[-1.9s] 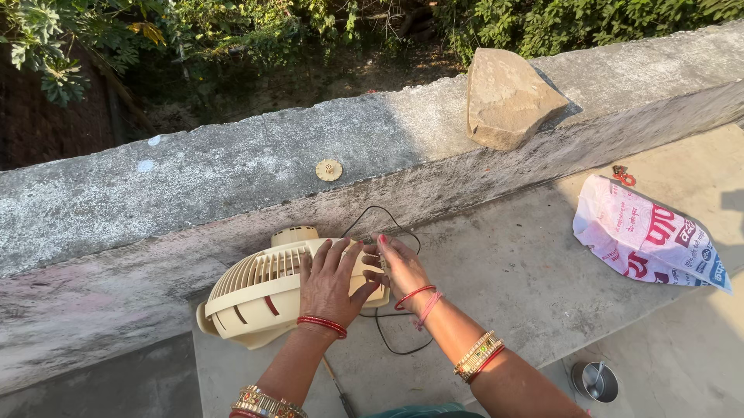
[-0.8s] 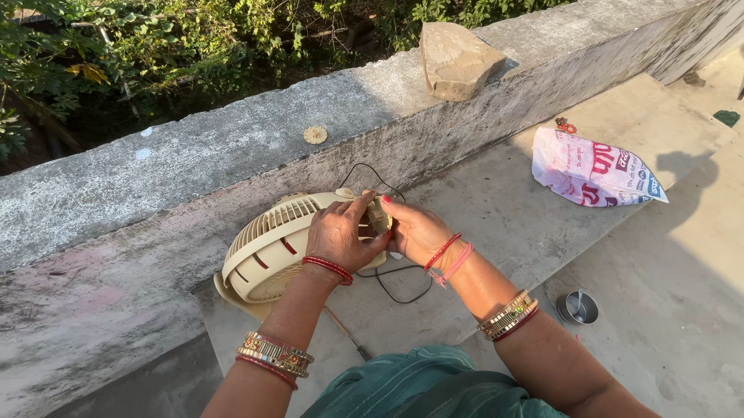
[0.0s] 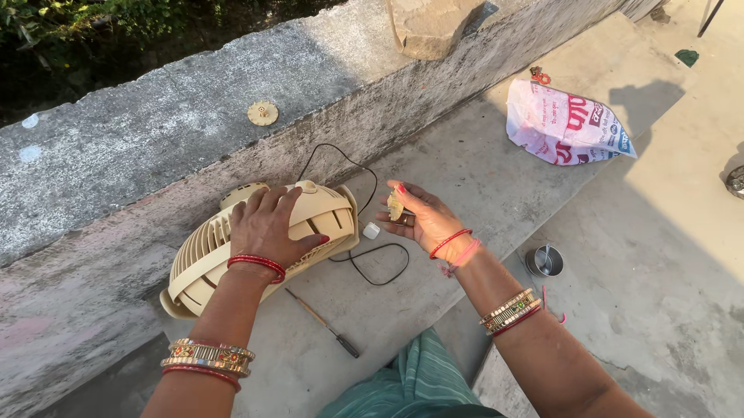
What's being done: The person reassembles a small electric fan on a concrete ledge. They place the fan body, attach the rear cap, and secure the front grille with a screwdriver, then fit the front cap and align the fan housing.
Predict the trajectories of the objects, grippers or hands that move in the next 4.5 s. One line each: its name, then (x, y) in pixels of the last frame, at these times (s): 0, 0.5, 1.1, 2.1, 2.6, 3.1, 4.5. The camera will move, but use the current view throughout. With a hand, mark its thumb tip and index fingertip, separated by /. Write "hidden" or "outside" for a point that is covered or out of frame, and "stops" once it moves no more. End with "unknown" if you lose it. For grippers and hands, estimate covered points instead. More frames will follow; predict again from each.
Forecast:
round cream plastic locking cap: (395, 206) (374, 199) (350, 195) stops
left hand: (327, 243)/(299, 188) (322, 261)/(293, 197) (319, 247)/(285, 205) (309, 231)/(285, 200) (313, 227)/(288, 197) (314, 226)/(291, 192) (352, 215)/(345, 183)
right hand: (402, 188)/(390, 183) (378, 183)/(370, 181) (352, 192)/(346, 184) stops

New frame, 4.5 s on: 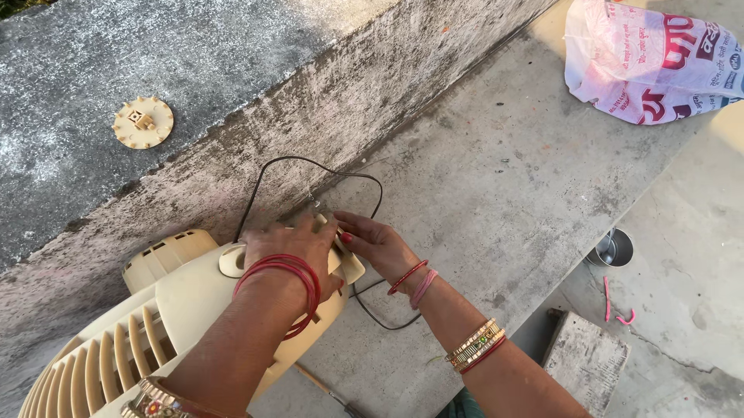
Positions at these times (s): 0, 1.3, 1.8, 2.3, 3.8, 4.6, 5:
cream plastic electric fan: (186, 337) (166, 350) (167, 350) (176, 338) (186, 330) stops
round cream plastic locking cap: (337, 233) hidden hidden (349, 220) (345, 230) hidden hidden
left hand: (338, 289)/(327, 227) (326, 265)/(326, 221) (329, 273)/(327, 221) (329, 264)/(332, 220) (328, 267)/(334, 230) (337, 271)/(337, 237) (330, 274)/(331, 238)

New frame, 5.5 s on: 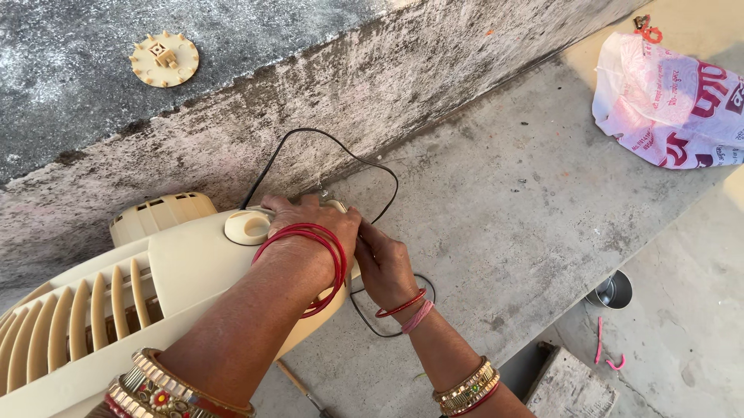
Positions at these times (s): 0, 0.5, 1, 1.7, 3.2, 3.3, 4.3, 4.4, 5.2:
cream plastic electric fan: (163, 316) (160, 319) (158, 320) (150, 324) (162, 319) (163, 320) (195, 291) (150, 345) (166, 320)
left hand: (332, 270)/(341, 219) (326, 285)/(338, 230) (330, 285)/(338, 225) (340, 265)/(340, 225) (335, 292)/(342, 228) (337, 293)/(342, 227) (101, 340)/outside outside outside
right hand: (353, 242)/(349, 216) (355, 240)/(350, 212) (358, 233)/(347, 213) (351, 229)/(335, 202) (366, 230)/(355, 215) (365, 230)/(354, 217) (345, 220)/(337, 187) (340, 224)/(332, 182) (351, 221)/(311, 193)

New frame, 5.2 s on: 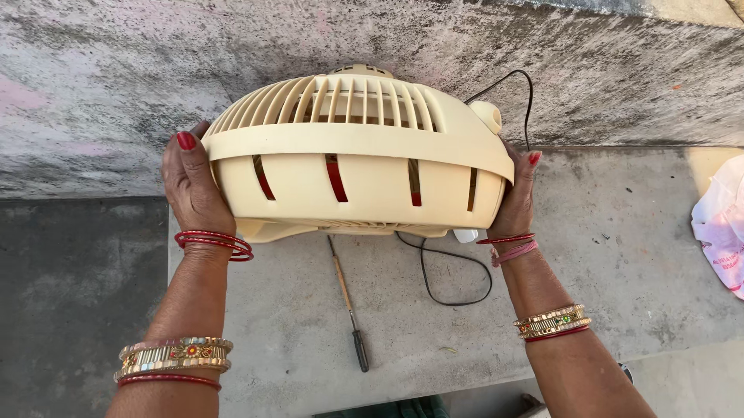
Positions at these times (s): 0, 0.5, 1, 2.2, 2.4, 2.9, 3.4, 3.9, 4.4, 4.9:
cream plastic electric fan: (355, 157) (355, 152) (356, 155) (352, 148) (341, 151) (331, 157) (335, 158) (336, 158) (329, 154) (325, 134)
left hand: (183, 141)/(202, 125) (179, 148)/(202, 130) (176, 151)/(196, 136) (188, 135)/(192, 114) (217, 130)/(209, 102) (248, 125)/(220, 97) (249, 129)/(222, 99) (252, 131)/(226, 104) (239, 114)/(208, 87) (228, 98)/(190, 66)
right hand: (537, 154)/(486, 132) (537, 148)/(487, 131) (528, 139)/(488, 125) (549, 140)/(512, 95) (449, 145)/(437, 84) (376, 146)/(381, 84) (382, 149)/(384, 89) (383, 150)/(384, 92) (371, 134)/(381, 67) (371, 110)/(382, 35)

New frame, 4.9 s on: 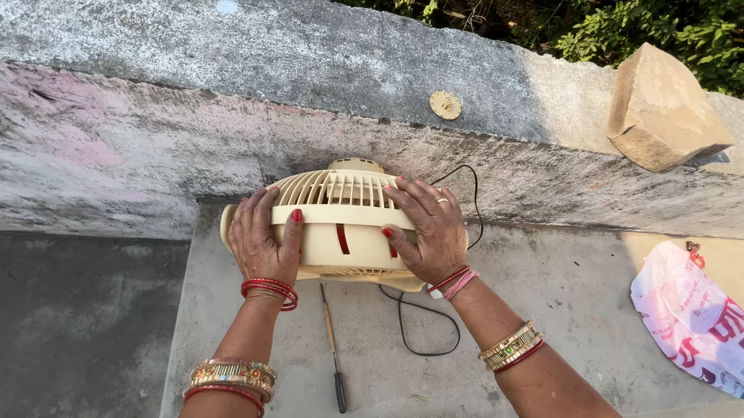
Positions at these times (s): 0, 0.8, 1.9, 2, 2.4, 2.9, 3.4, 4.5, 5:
cream plastic electric fan: (343, 224) (353, 239) stops
round cream plastic locking cap: (445, 106) (445, 106) hidden hidden (451, 172) (436, 217) (405, 323) (278, 289) (198, 313)
left hand: (300, 215)/(274, 191) (363, 133)/(327, 74) (366, 138)/(322, 83) (366, 136)/(322, 82) (358, 114)/(326, 93) (440, 302)/(425, 196) outside/(427, 328) (276, 373)/(259, 272) (187, 389)/(166, 303)
right hand: (382, 229)/(388, 188) (385, 232)/(393, 187) (434, 144)/(416, 122) (433, 146)/(416, 121) (453, 166)/(445, 136) (465, 227)/(439, 180) (454, 396)/(407, 305) (402, 358)/(392, 290) (413, 310)/(406, 260)

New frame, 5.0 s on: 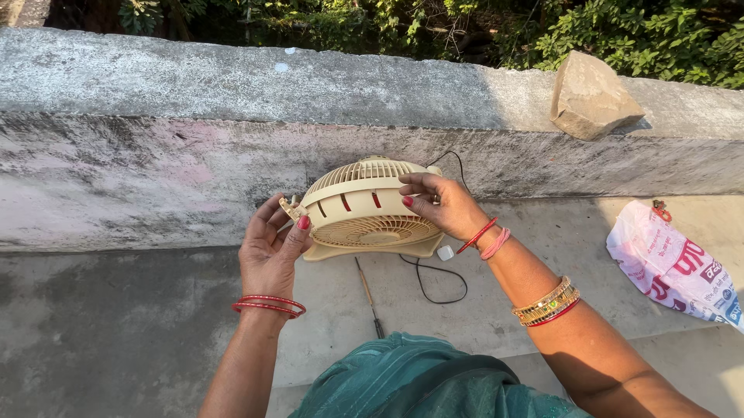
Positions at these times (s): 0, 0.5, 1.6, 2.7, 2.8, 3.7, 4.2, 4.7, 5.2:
cream plastic electric fan: (370, 209) (366, 208) (373, 209) (392, 197) (393, 198) (396, 195) stops
round cream plastic locking cap: (292, 211) (307, 229) (311, 222) (286, 204) (288, 205) (291, 205) (294, 206) stops
left hand: (304, 221)/(284, 196) (324, 236)/(297, 216) (329, 229)/(299, 214) (294, 213)/(280, 196) (296, 215)/(282, 195) (288, 208)/(293, 199) (289, 211)/(293, 205) stops
right hand: (406, 203)/(400, 181) (394, 205)/(391, 180) (354, 217)/(341, 174) (329, 194)/(324, 173) stops

